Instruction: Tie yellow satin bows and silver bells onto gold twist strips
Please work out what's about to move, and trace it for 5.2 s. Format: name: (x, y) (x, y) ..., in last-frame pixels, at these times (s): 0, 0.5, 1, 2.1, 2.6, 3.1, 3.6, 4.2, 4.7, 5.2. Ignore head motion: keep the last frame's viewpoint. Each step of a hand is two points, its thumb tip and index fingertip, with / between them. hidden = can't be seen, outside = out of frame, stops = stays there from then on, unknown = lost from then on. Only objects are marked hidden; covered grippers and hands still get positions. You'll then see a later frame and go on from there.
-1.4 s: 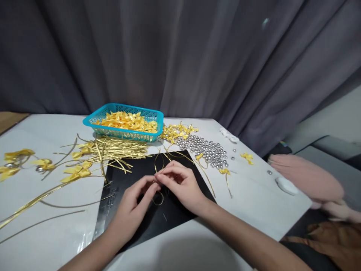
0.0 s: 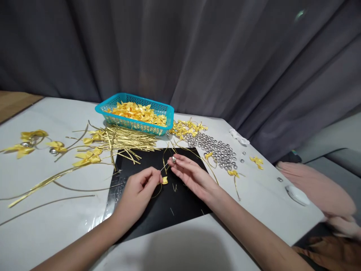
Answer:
yellow satin bow: (165, 180) (165, 180) (165, 179) (165, 184) (162, 179) (167, 173) (160, 175) (159, 172) (165, 171) (168, 178)
silver bell: (174, 160) (173, 163) (173, 162) hidden (173, 182) (170, 171) (167, 176) (162, 178) (164, 176) (167, 182)
thin gold strip: (163, 170) (163, 172) (163, 174) (185, 166) (195, 165) (194, 164) (193, 171) (189, 169) (190, 166) (194, 170)
left hand: (161, 172)/(158, 187) (162, 173)/(159, 188) (162, 175)/(161, 189) (163, 178)/(164, 185) (169, 182)/(168, 181) (163, 172)/(168, 168) (167, 181)/(164, 175) (162, 181)/(163, 171) (165, 175)/(163, 176) (166, 177)/(167, 182)
right hand: (176, 161)/(176, 156) (175, 163)/(174, 158) (175, 164)/(175, 158) (228, 141)/(224, 144) (235, 140)/(233, 137) (244, 143)/(241, 138) (253, 153)/(247, 149) (239, 151)/(232, 147) (232, 149)/(221, 142) unknown

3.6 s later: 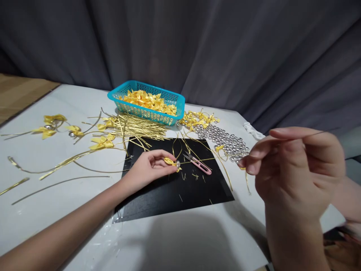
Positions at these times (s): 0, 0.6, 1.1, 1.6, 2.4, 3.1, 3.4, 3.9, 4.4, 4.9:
yellow satin bow: (171, 163) (169, 160) (176, 159) (178, 167) (177, 163) (177, 163) (177, 164) (177, 163) (176, 163) (177, 160)
thin gold strip: (207, 160) (203, 158) (204, 155) (206, 160) (180, 177) (179, 185) (179, 185) (180, 178) (180, 182) (180, 179)
right hand: (286, 140)/(279, 135) (266, 139)/(259, 133) (256, 137)/(245, 128) unknown

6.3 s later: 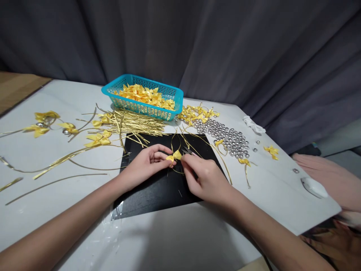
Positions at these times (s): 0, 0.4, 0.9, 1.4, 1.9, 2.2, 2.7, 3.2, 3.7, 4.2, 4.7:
yellow satin bow: (175, 156) (175, 155) (174, 153) (171, 155) (173, 152) (173, 149) (173, 150) (175, 158) (178, 163) (177, 163) (178, 153)
thin gold strip: (178, 172) (178, 172) (178, 172) (177, 171) (176, 173) (175, 169) (176, 166) (175, 173) (175, 181) (182, 167) (188, 155)
left hand: (175, 162)/(173, 154) (174, 158)/(172, 157) (176, 158)/(172, 156) (175, 161)/(170, 150) (171, 154)/(171, 154) (168, 159)/(174, 159) (170, 158)/(170, 151) (174, 159)/(176, 159) (171, 172)/(183, 167) (165, 171)/(180, 165) (175, 156)/(173, 158)
right hand: (187, 166)/(181, 170) (186, 165)/(180, 170) (185, 163)/(179, 168) (185, 165)/(177, 167) (183, 164)/(177, 166) (183, 165)/(177, 166) (186, 163)/(176, 163) (181, 168)/(175, 172) (179, 173)/(175, 174) (182, 171)/(177, 170) (197, 153)/(193, 147)

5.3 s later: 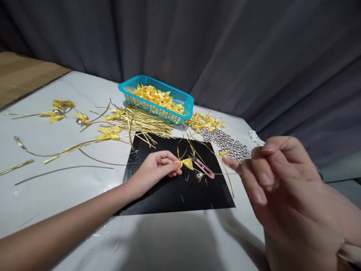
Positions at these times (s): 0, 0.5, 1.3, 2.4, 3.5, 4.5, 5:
yellow satin bow: (186, 163) (191, 177) (190, 175) (186, 170) (187, 166) (192, 166) (193, 169)
silver bell: (199, 175) (193, 175) (186, 175) (182, 173) hidden hidden hidden
thin gold strip: (217, 174) (208, 161) (217, 182) (187, 178) (188, 175) (190, 187) hidden
left hand: (185, 164)/(180, 167) (189, 176)/(185, 178) (185, 175)/(185, 174) (183, 169)/(180, 172) (182, 168)/(182, 170) (181, 180)/(194, 182) (183, 184)/(191, 183)
right hand: (253, 155)/(252, 155) (268, 127)/(262, 128) (264, 167)/(244, 159) (196, 175)/(191, 178) (195, 177)/(190, 181) (193, 171)/(191, 173) (192, 174)/(189, 175)

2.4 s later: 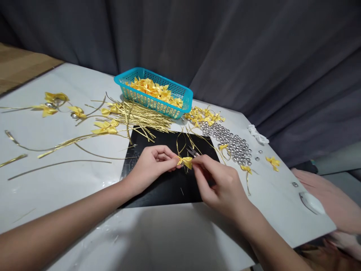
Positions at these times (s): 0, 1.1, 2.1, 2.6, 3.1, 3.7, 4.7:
yellow satin bow: (186, 162) (186, 159) (192, 157) (193, 160) (193, 159) (187, 152) (188, 156)
thin gold strip: (187, 170) (187, 168) (190, 178) hidden hidden hidden hidden
left hand: (182, 161)/(179, 164) (181, 161)/(181, 162) (181, 171)/(194, 173) (182, 175)/(191, 174) (181, 172)/(193, 171) (183, 158)/(184, 156) (185, 156)/(187, 160)
right hand: (196, 166)/(190, 170) (194, 169)/(189, 173) (192, 163)/(191, 165) (191, 165)/(189, 166) (187, 166)/(186, 165) (183, 164)/(184, 165) (186, 165)/(182, 168)

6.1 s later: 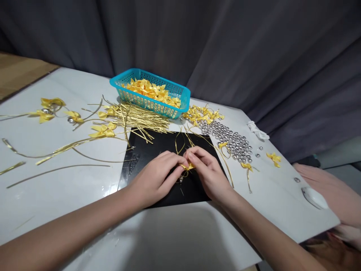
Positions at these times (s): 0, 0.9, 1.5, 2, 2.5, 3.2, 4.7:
yellow satin bow: (188, 166) (194, 179) (194, 172) (184, 157) (185, 156) (185, 156) (180, 160)
silver bell: (180, 179) (188, 182) (187, 173) (186, 164) hidden hidden hidden
thin gold strip: (186, 175) (213, 164) (215, 162) (195, 172) hidden hidden (189, 169)
left hand: (183, 167)/(189, 170) (188, 178)/(191, 183) (186, 174)/(190, 179) (183, 160)/(180, 161) (182, 157)/(178, 164) (182, 159)/(181, 160) (179, 159)/(174, 151)
right hand: (187, 154)/(186, 162) (235, 129)/(241, 132) (247, 127)/(252, 132) (188, 154)/(190, 160) (183, 163)/(188, 163) (180, 163)/(187, 164) (181, 162)/(181, 160)

